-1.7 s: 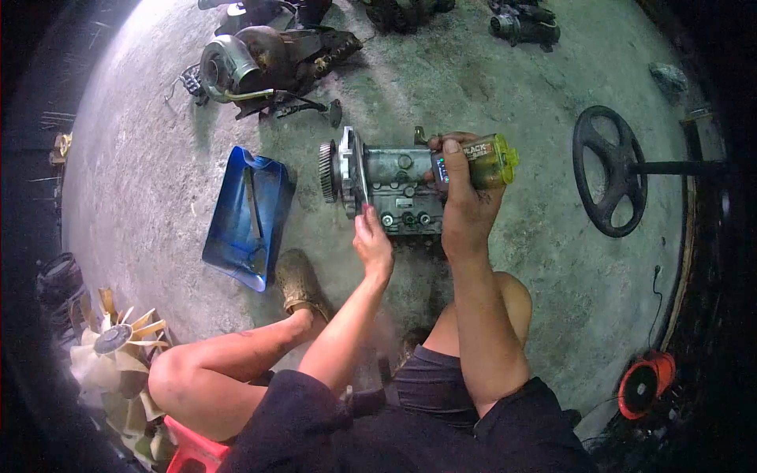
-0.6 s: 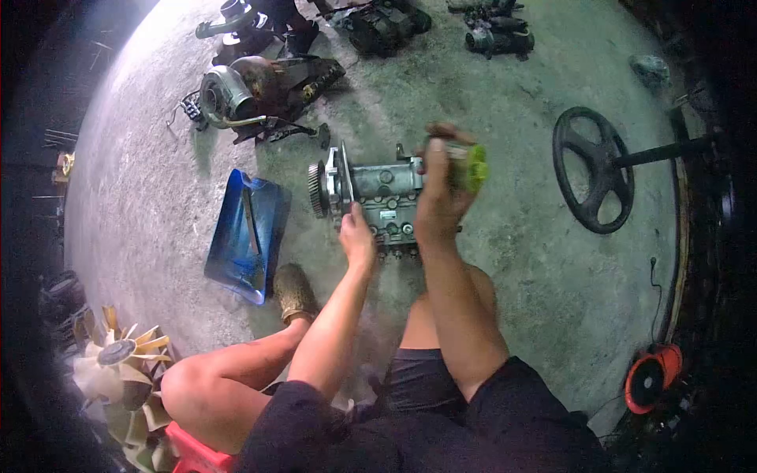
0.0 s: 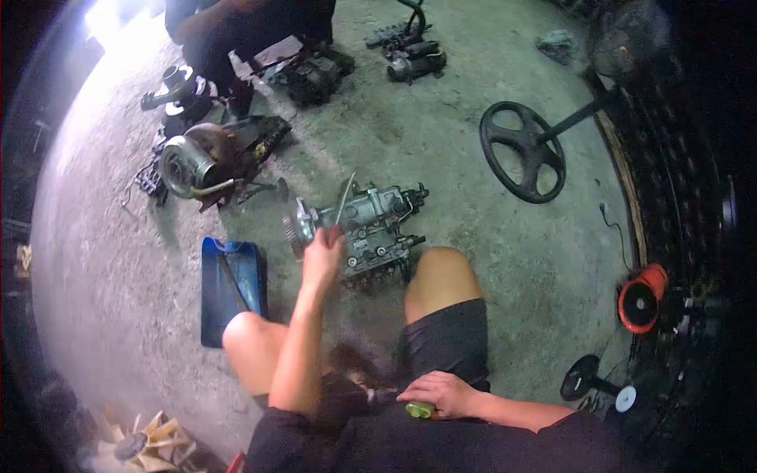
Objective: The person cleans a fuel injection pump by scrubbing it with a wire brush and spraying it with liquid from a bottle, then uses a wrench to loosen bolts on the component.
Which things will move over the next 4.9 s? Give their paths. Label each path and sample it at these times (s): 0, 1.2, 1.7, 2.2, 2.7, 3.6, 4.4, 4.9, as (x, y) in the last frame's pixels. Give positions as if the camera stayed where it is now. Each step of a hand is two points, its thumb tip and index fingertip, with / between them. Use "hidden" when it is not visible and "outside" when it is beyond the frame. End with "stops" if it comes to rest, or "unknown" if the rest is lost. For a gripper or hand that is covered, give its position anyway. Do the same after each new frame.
wire brush with red handle: (339, 216) (358, 212) (361, 217) (358, 235) (328, 229) (336, 206) (349, 203) (351, 190)
small dark bottle with translucent yellow top: (420, 409) hidden hidden hidden hidden (460, 235) (449, 262) (453, 243)
left hand: (342, 235)/(332, 239) (354, 251)/(353, 218) (353, 253)/(356, 219) (354, 273)/(352, 240) (330, 263)/(325, 234) (334, 238)/(333, 206) (351, 232)/(349, 200) (360, 207)/(346, 182)
right hand: (418, 412)/(400, 398) (478, 270)/(478, 253) (499, 255)/(489, 220) (476, 272)/(470, 244) (469, 277)/(469, 255) (483, 246)/(468, 206) (486, 266)/(474, 235) (487, 250)/(477, 216)

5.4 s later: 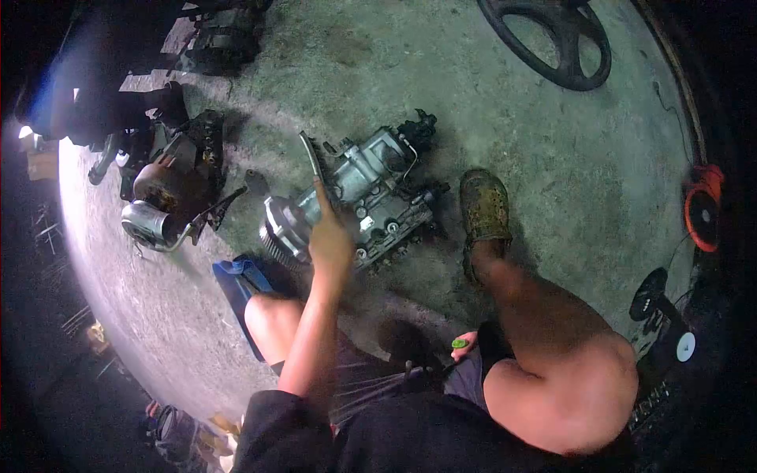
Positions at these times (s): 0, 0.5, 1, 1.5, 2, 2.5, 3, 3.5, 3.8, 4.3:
wire brush with red handle: (319, 175) (311, 179) (304, 187) (297, 194) (313, 184) (303, 171) (403, 168) (555, 164) (498, 154) (455, 138)
small dark bottle with translucent yellow top: (460, 345) (461, 341) (449, 347) (430, 368) (446, 402) (443, 314) (434, 224) (544, 203) (492, 200) (430, 204)
left hand: (345, 211)/(311, 181) (343, 220)/(307, 187) (336, 228)/(302, 199) (332, 240)/(296, 206) (343, 221)/(306, 192) (324, 221)/(295, 195) (401, 246)/(382, 198) (309, 390)/(306, 389) (293, 392)/(310, 385) (452, 234)/(397, 196)
right hand: (523, 341)/(515, 274) (510, 340)/(507, 277) (504, 344)/(505, 283) (483, 355)/(485, 297) (469, 321)/(472, 279) (513, 237)/(513, 230) (418, 212)/(406, 218) (527, 193)/(518, 187) (476, 201)/(460, 192) (404, 210)/(396, 157)

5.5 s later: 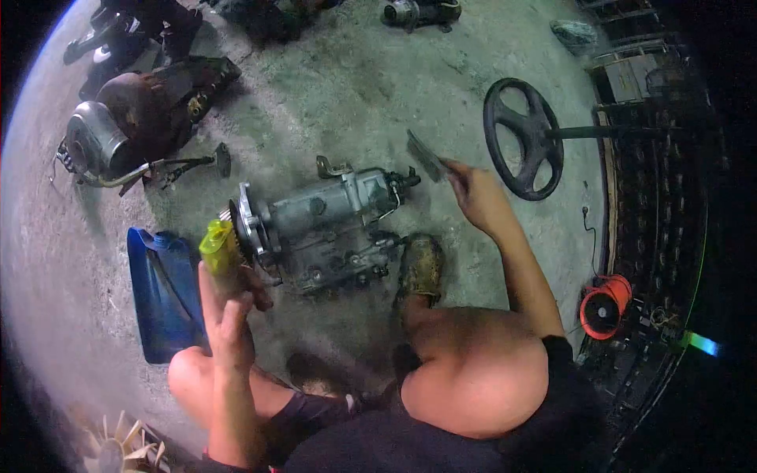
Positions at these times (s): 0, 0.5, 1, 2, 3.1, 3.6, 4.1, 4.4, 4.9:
wire brush with red handle: (440, 163) (435, 157) (408, 180) (415, 172) (411, 200) (410, 199) (410, 197) (424, 218) (409, 209)
small dark bottle with translucent yellow top: (225, 263) (214, 268) (235, 254) (243, 240) (261, 233) (246, 234) (259, 231) (255, 238) (235, 247)
left hand: (245, 297)/(231, 253) (234, 298)/(217, 256) (253, 286)/(241, 244) (259, 272)/(250, 231) (284, 269)/(274, 231) (268, 269)/(260, 230) (283, 268)/(278, 234) (276, 272)/(267, 237) (259, 281)/(256, 243)
right hand: (449, 179)/(440, 164) (450, 168)/(447, 157) (429, 189)/(421, 171) (428, 190)/(425, 169) (414, 220)/(419, 197) (414, 218)/(413, 203) (414, 211)/(413, 195) (433, 234)/(436, 208) (422, 241)/(418, 215)

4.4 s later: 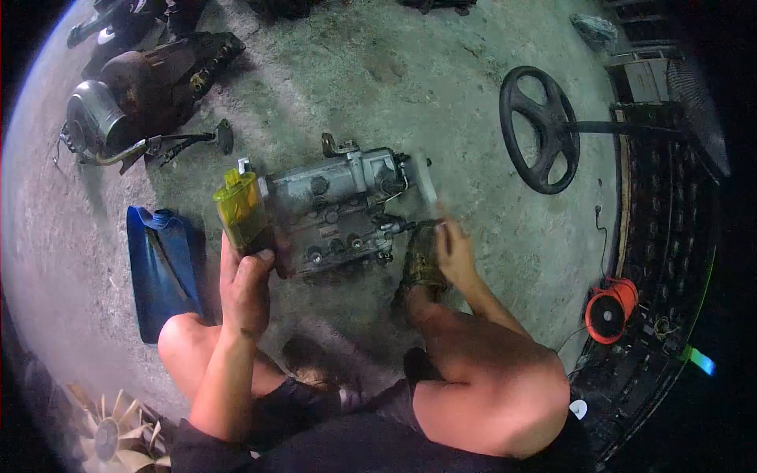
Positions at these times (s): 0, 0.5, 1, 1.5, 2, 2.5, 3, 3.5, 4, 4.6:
wire brush with red handle: (433, 203) (417, 193) (416, 150) (423, 181) (423, 175) (406, 165) (427, 193) (431, 236) (403, 223) (400, 213)
small dark bottle with translucent yellow top: (245, 216) (223, 225) (221, 221) (215, 226) (171, 243) (180, 255) (213, 240) (256, 211) (234, 214) (249, 215)
left hand: (264, 254)/(259, 216) (245, 263)/(247, 222) (240, 257)/(241, 218) (234, 259)/(235, 222) (191, 278)/(195, 233) (199, 280)/(204, 245) (231, 283)/(234, 236) (268, 262)/(275, 220) (250, 259)/(262, 216) (275, 274)/(285, 224)
right hand: (441, 221)/(446, 193) (429, 227)/(427, 199) (430, 176)/(424, 149) (439, 202)/(432, 181) (446, 205)/(435, 176) (433, 197)/(418, 164) (446, 225)/(441, 197) (450, 264)/(462, 243) (412, 236)/(426, 238) (406, 230)/(417, 240)

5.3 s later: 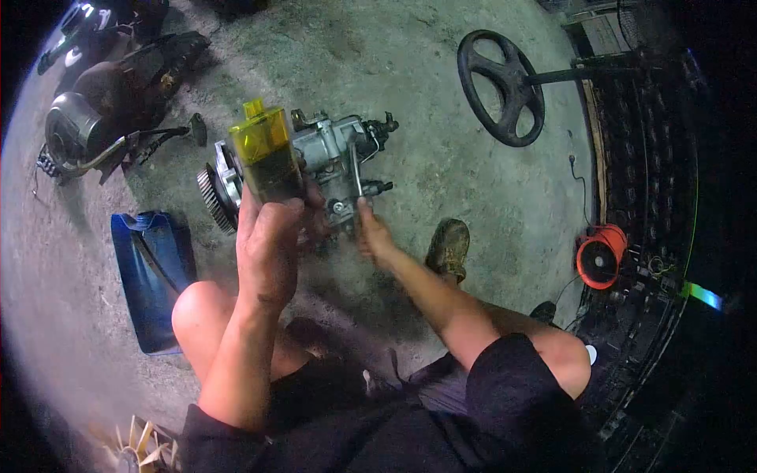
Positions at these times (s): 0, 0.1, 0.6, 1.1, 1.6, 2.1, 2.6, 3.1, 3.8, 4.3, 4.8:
wire brush with red handle: (358, 187) (360, 188) (357, 187) (354, 188) (355, 194) (360, 189) (431, 189) (417, 239) (378, 173) (422, 186) (423, 209)
small dark bottle with translucent yellow top: (269, 160) (265, 153) (239, 160) (218, 165) (225, 163) (246, 161) (143, 452) (201, 453) (249, 454) (249, 447) (226, 418)
left hand: (287, 200)/(294, 163) (284, 193)/(289, 160) (263, 207)/(273, 166) (240, 209)/(255, 170) (240, 204)/(258, 169) (263, 215)/(280, 168) (180, 465)/(139, 397) (227, 432)/(186, 410) (280, 424)/(238, 412) (279, 414)/(237, 399) (266, 391)/(228, 373)
right hand: (365, 201)/(363, 227) (362, 203)/(371, 220) (360, 201)/(364, 224) (358, 200)/(358, 227) (354, 210)/(359, 231) (364, 207)/(362, 228) (457, 206)/(469, 194) (440, 244)/(439, 232) (395, 188)/(404, 187) (433, 197)/(442, 198) (441, 223)/(448, 220)

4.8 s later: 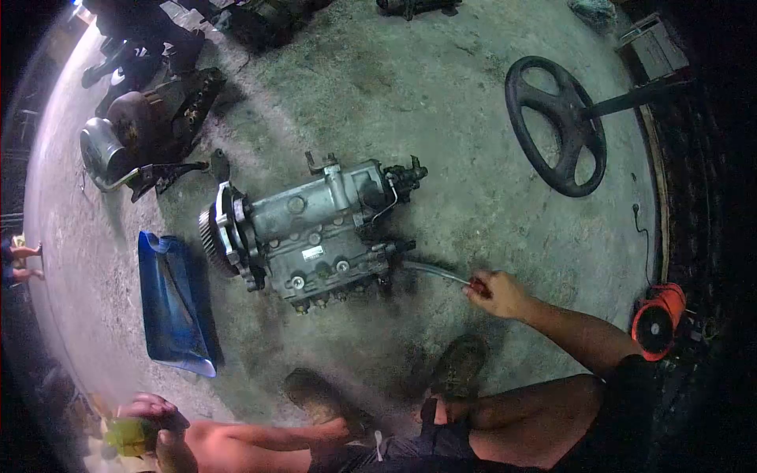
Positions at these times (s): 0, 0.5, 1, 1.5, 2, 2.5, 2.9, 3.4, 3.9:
wire brush with red handle: (450, 276) (426, 275) (360, 233) (386, 235) (352, 233) (365, 232) (335, 233) (329, 238) (313, 242)
small dark bottle with translucent yellow top: (135, 436) (136, 417) (133, 444) outside outside outside outside outside outside
left hand: (173, 434)/(158, 406) (169, 417)/(157, 392) (172, 446)/(157, 412) outside/(158, 450) outside outside outside outside outside
right hand: (467, 294)/(479, 290) (443, 294)/(453, 285) (381, 251)/(398, 244) (406, 252)/(424, 242) (382, 251)/(398, 237) (387, 246)/(404, 232) (361, 245)/(375, 229) (355, 251)/(371, 235) (336, 249)/(353, 232)

